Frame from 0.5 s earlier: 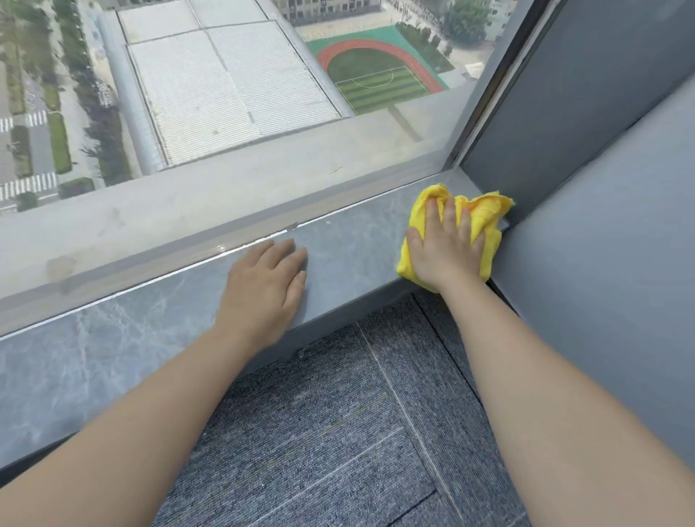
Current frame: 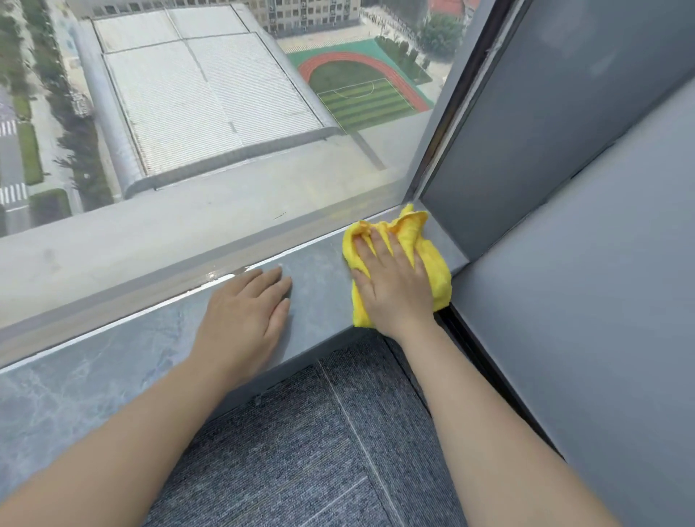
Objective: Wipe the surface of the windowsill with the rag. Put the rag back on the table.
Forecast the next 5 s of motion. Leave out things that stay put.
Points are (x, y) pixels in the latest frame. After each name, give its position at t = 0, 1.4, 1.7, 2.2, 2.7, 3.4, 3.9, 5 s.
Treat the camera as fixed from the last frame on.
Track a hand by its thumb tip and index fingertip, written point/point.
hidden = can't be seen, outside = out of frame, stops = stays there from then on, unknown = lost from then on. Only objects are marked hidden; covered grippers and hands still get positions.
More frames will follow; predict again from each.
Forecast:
yellow rag: (395, 268) outside hidden hidden hidden hidden hidden hidden
left hand: (289, 296)/(286, 279) outside unknown
right hand: (355, 264)/(357, 231) outside unknown

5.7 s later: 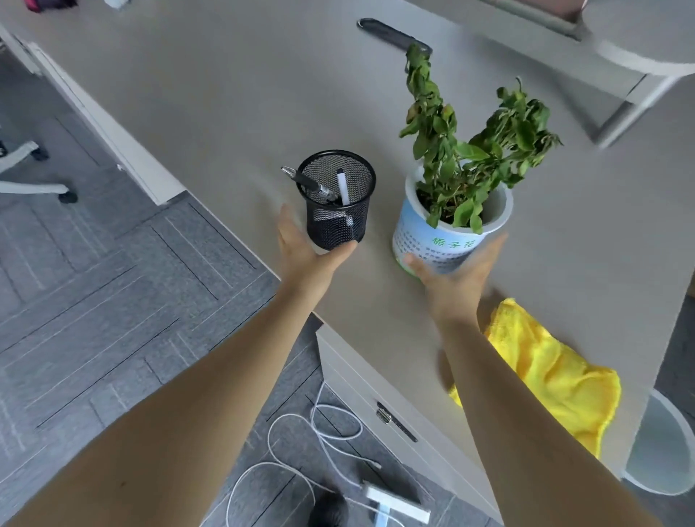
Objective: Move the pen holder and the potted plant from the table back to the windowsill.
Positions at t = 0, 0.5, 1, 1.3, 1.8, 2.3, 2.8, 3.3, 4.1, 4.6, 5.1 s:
black mesh pen holder: (336, 200) (340, 202) (363, 231) (534, 359) hidden hidden hidden hidden hidden hidden outside
potted plant in blue and white pot: (451, 212) (447, 211) (509, 231) outside hidden hidden hidden hidden hidden hidden hidden
left hand: (356, 242)/(290, 207) (367, 230)/(331, 195) (393, 262)/(354, 210) (580, 433)/(511, 308) unknown
right hand: (395, 255)/(488, 228) (395, 246)/(463, 217) (438, 267)/(525, 235) (660, 458)/outside unknown

